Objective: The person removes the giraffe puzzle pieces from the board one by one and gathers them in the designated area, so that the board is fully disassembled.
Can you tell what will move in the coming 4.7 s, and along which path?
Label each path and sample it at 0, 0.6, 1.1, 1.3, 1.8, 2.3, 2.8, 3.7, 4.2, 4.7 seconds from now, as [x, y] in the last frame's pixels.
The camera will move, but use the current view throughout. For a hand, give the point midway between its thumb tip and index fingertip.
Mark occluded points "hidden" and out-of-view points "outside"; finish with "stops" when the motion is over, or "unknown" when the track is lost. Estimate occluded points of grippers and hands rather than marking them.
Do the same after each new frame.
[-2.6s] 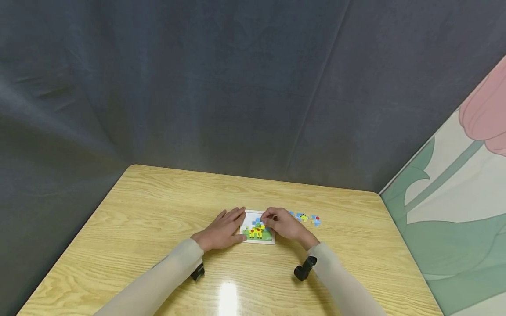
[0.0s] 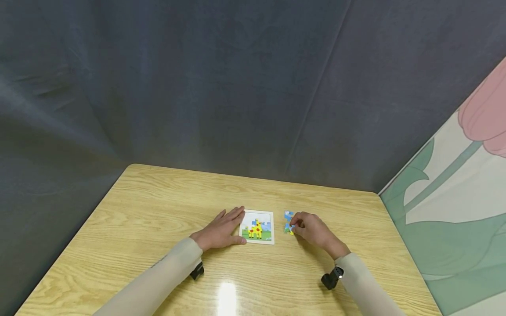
right hand: [297, 228] [298, 228] [299, 229] [300, 229] [295, 227] [277, 225] [268, 226] [263, 229] stops

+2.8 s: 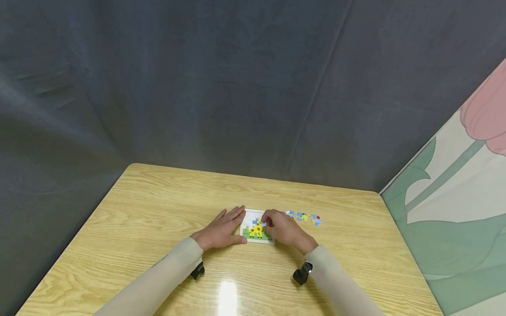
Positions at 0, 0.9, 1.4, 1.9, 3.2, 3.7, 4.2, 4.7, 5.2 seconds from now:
yellow giraffe body puzzle piece: [258, 226] [258, 225] [258, 225] [258, 225] [258, 225] [260, 223] [264, 223] [273, 225] [281, 226]
right hand: [268, 226] [263, 229] [264, 229] [263, 230] [265, 221] [267, 219] [272, 220] [281, 222] [290, 223]

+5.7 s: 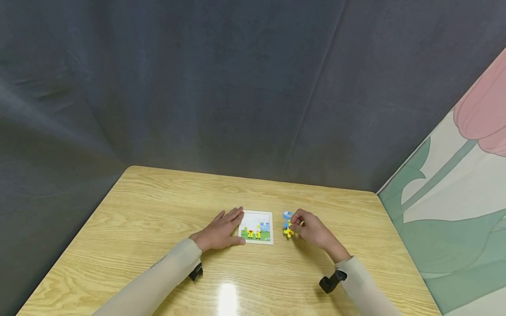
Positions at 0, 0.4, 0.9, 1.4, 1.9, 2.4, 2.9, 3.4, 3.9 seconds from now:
yellow giraffe body puzzle piece: [288, 229] [293, 229] [299, 230] [305, 232] [305, 232] [302, 232] stops
right hand: [297, 225] [301, 226] [308, 228] [313, 230] [314, 232] [311, 229] [311, 229] [311, 230] [304, 227]

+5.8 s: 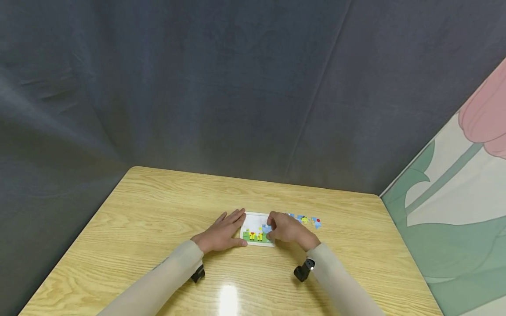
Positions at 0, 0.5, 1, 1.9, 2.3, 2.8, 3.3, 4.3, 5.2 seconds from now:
light blue puzzle piece with a yellow tab: [267, 229] [267, 229] [267, 228] [268, 228] [270, 227] [277, 229] [286, 228] [308, 229] [318, 234]
right hand: [273, 233] [273, 232] [273, 231] [274, 232] [277, 231] [283, 229] [293, 229] [314, 230] [325, 236]

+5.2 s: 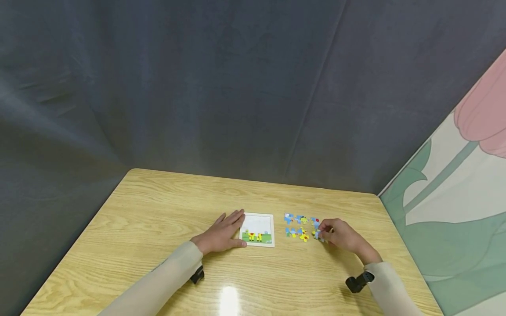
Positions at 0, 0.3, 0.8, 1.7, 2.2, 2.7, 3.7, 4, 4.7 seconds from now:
right hand: [325, 236] [324, 235] [323, 234] [322, 234] [323, 235] [319, 231] [285, 227] [276, 229] [257, 234]

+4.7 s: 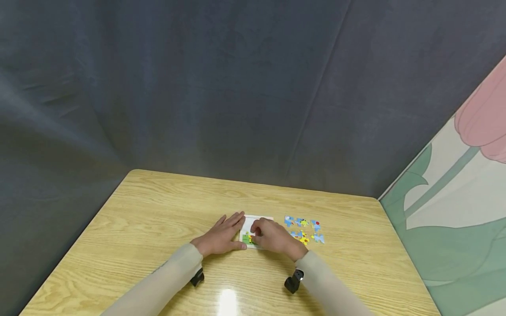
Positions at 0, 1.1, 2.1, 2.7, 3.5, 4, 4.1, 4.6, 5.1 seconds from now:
green corner puzzle piece: [247, 238] [247, 238] [247, 238] [247, 238] [256, 239] [269, 238] [272, 238] [286, 241] [294, 242]
right hand: [257, 237] [255, 241] [254, 237] [253, 236] [263, 236] [276, 235] [279, 235] [293, 238] [301, 239]

